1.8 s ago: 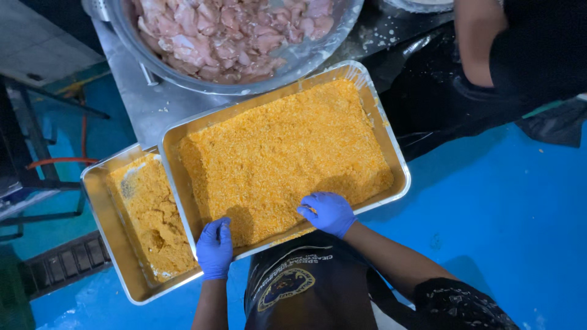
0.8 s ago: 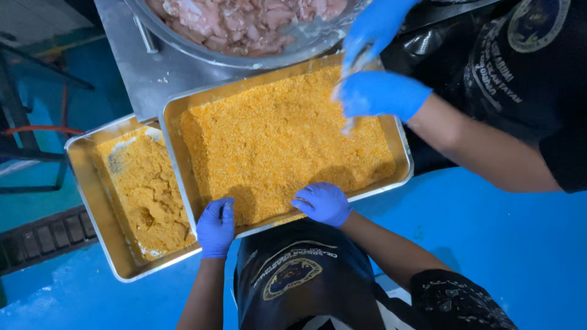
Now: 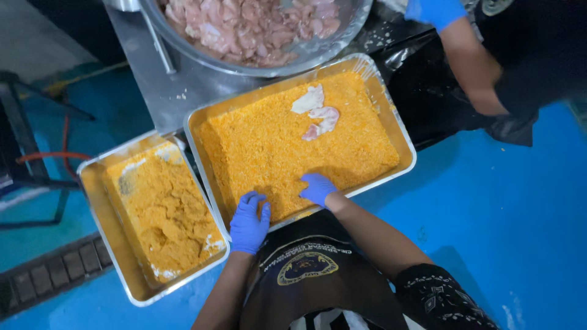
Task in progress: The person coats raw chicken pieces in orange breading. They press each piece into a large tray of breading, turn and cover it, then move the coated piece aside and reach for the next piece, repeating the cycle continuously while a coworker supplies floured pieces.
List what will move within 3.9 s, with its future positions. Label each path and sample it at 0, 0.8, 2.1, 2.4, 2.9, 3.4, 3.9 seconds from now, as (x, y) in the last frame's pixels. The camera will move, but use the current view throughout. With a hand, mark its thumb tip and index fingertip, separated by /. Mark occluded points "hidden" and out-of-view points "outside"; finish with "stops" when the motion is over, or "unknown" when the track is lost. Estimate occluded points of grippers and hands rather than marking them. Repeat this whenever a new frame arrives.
right hand: (295, 192)/(297, 178) (318, 137)/(313, 135) (301, 148)/(297, 145) (325, 136)/(328, 131) (342, 164)/(345, 160) (346, 162)/(349, 160) (343, 175)/(347, 182)

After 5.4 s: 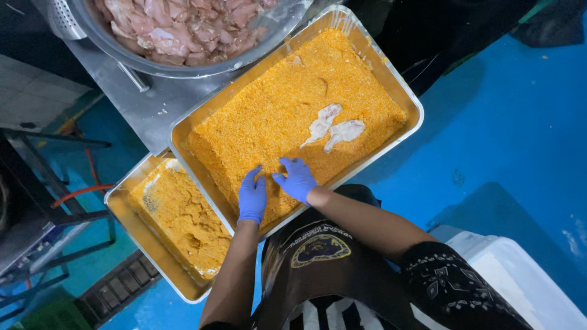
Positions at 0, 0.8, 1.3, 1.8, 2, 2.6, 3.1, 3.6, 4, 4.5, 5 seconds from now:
left hand: (264, 175)/(259, 164) (272, 189)/(269, 179) (268, 203)/(265, 192) (269, 205)/(265, 194) (268, 208)/(264, 197) (255, 200)/(251, 192) (240, 199)/(236, 190) (235, 206)/(222, 190) (235, 207)/(218, 191) (234, 209)/(216, 193) (232, 213)/(215, 194)
right hand: (272, 173)/(279, 159) (333, 90)/(327, 88) (367, 102)/(359, 100) (357, 108)/(367, 99) (364, 113)/(368, 107) (359, 117)/(362, 113) (360, 112)/(363, 111) (248, 175)/(238, 166) (206, 138)/(192, 122) (228, 188)/(228, 186) (264, 219)/(262, 210)

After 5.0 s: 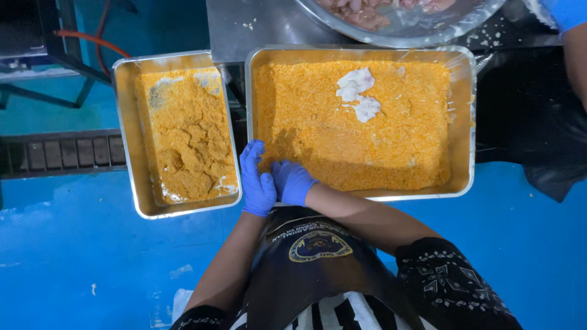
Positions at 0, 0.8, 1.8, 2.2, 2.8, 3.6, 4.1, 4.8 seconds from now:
right hand: (273, 189)/(274, 180) (366, 92)/(366, 88) (379, 68)/(379, 58) (286, 161)/(282, 138) (277, 192)/(273, 169) (342, 75)/(347, 65) (382, 81)/(390, 72) (279, 191)/(278, 183)

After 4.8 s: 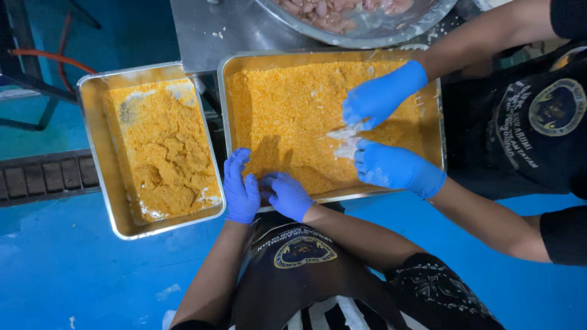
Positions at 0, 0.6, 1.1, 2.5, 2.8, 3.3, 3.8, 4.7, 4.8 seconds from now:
floured chicken piece: (345, 134) (345, 134) (329, 140) (327, 140) (335, 143) hidden hidden hidden hidden
left hand: (253, 173)/(245, 150) (254, 174)/(246, 152) (253, 175)/(247, 153) (256, 174)/(253, 159) stops
right hand: (264, 195)/(263, 187) (254, 198)/(251, 182) (321, 139)/(322, 130) (320, 147)/(322, 137) (347, 140)/(350, 129) (291, 192)/(289, 167) (315, 114)/(316, 101) (349, 167)/(350, 158) (376, 150)/(375, 143)

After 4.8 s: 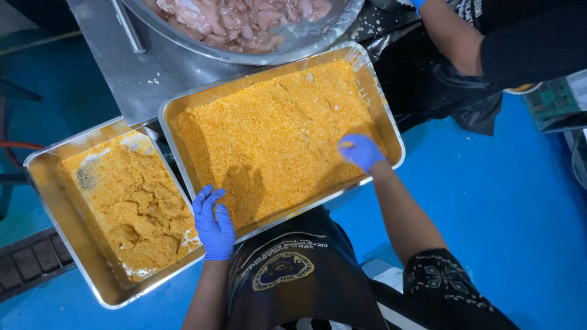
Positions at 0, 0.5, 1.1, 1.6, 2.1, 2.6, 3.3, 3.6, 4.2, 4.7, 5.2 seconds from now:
left hand: (222, 204)/(221, 192) (223, 204)/(222, 193) (224, 203)/(223, 191) (223, 202)/(222, 190) (218, 203)/(204, 186) (218, 205)/(203, 186) (219, 207)/(206, 187) stops
right hand: (337, 147)/(335, 140) (335, 85)/(334, 77) (311, 88)/(309, 81) (306, 121)/(301, 120) (258, 215)/(254, 199) (224, 183)/(217, 160) (234, 212)/(228, 202) (241, 133)/(247, 119) (245, 109)/(258, 105) (243, 103)/(241, 94) (237, 212)/(219, 195)

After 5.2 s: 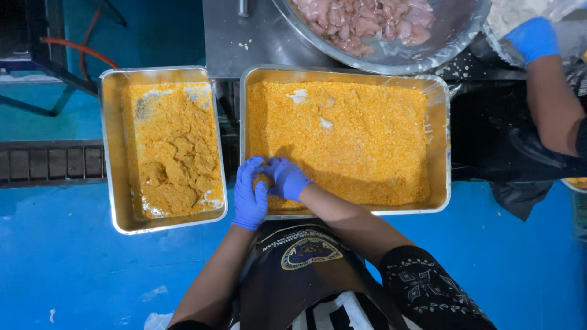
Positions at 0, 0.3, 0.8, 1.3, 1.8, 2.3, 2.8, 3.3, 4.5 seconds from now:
floured chicken piece: hidden hidden hidden (360, 145) (360, 145) (305, 173) (313, 173) (327, 174) (327, 174)
left hand: (265, 181)/(259, 160) (265, 179)/(260, 159) (268, 179)/(261, 157) (267, 179)/(261, 159) (265, 181)/(260, 160) (266, 180)/(261, 160) (267, 178)/(266, 164) stops
right hand: (266, 192)/(257, 171) (285, 141)/(288, 133) (326, 87)/(327, 78) (280, 201)/(283, 179) (268, 201)/(265, 186) (291, 180)/(287, 170) (320, 182)/(319, 171) (328, 198)/(333, 185) (276, 208)/(274, 191)

